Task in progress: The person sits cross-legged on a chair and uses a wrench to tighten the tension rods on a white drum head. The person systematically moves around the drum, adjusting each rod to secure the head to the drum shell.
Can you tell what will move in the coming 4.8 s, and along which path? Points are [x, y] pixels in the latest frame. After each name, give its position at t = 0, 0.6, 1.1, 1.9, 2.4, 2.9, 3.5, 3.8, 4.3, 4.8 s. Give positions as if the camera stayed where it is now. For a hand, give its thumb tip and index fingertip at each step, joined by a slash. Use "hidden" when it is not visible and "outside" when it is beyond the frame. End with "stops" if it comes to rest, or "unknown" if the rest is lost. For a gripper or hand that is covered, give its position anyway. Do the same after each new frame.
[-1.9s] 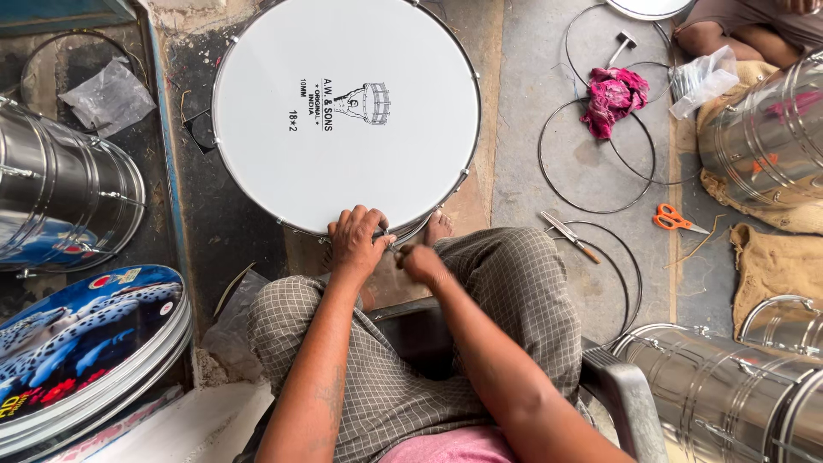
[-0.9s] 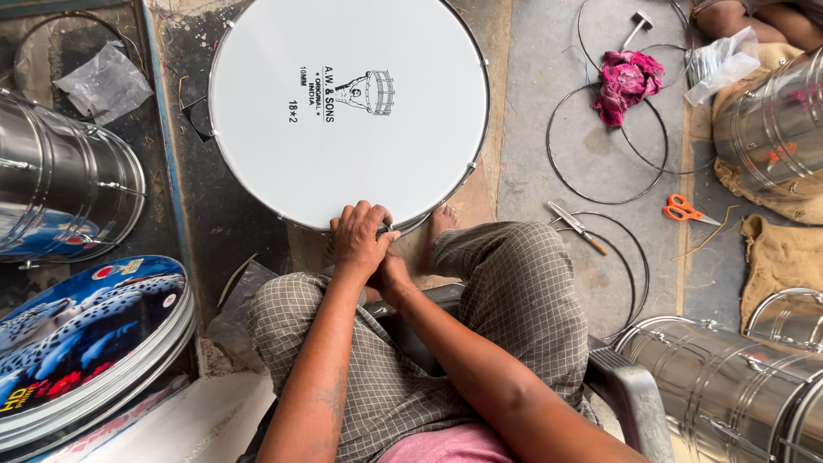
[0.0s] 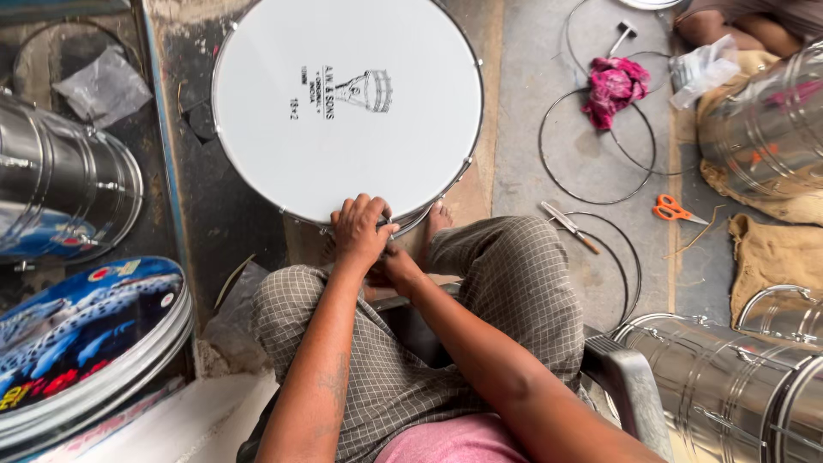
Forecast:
steel drum with white printed head: [347, 105] [351, 102] [347, 106] [342, 102] [369, 113] [322, 119] [363, 103] [358, 107] [361, 107] [348, 106]
small metal wrench: [388, 250] [403, 232] [392, 253] [408, 222] [461, 203] [469, 137] [395, 260] [399, 245] [393, 251] [379, 252]
left hand: [397, 230]/[385, 215] [398, 226]/[385, 212] [396, 230]/[382, 214] [393, 226]/[381, 211] [379, 227]/[370, 216] [414, 206]/[403, 196] [381, 233]/[364, 217] [387, 229]/[367, 219] [399, 238]/[380, 228] [392, 241]/[373, 233]
right hand: [372, 257]/[367, 253] [414, 244]/[414, 239] [385, 269]/[382, 264] [418, 219]/[424, 216] [446, 201]/[447, 209] [455, 141]/[458, 146] [392, 273]/[392, 274] [387, 257]/[386, 263] [392, 244]/[389, 253] [380, 244]/[382, 255]

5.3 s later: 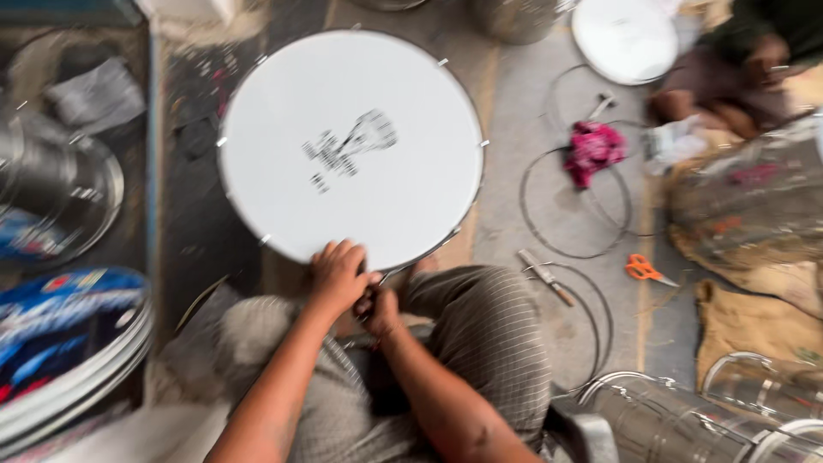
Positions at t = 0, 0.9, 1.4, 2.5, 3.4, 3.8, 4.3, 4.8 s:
small metal wrench: [369, 296] [367, 292] [363, 297] [366, 294] [381, 284] [370, 296] [368, 298] [358, 297]
right hand: [371, 278]/[370, 286] [370, 283]/[367, 284] [366, 283]/[366, 282] [361, 303]/[359, 300] [383, 295]/[387, 299] [373, 295]/[365, 299] [370, 304]/[369, 303] [351, 304]/[357, 299]

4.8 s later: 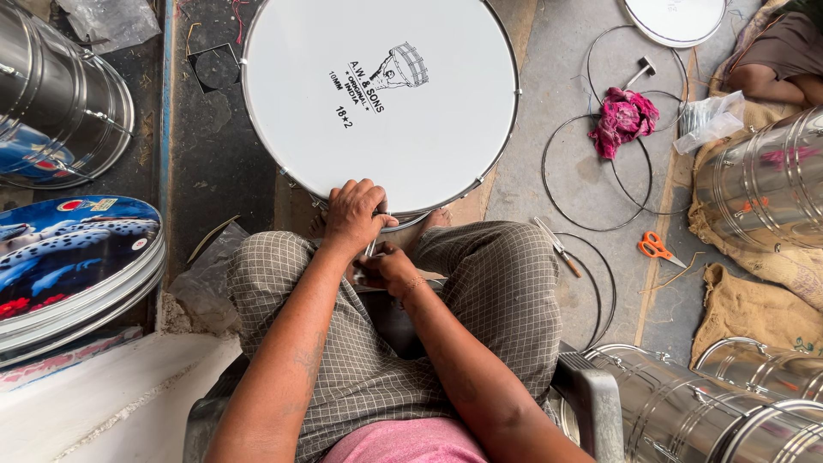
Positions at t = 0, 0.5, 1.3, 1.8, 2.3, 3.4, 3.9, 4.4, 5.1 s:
small metal wrench: [370, 250] [379, 245] [390, 238] [392, 235] [394, 232] [389, 232] [376, 245] [397, 233] [395, 238]
right hand: [363, 256]/[369, 252] [358, 229]/[358, 226] [385, 243]/[378, 248] [356, 246]/[350, 240] [401, 250]/[405, 249] [399, 233]/[401, 231] [364, 251]/[358, 251] [393, 248]/[391, 247] [349, 246]/[348, 243]

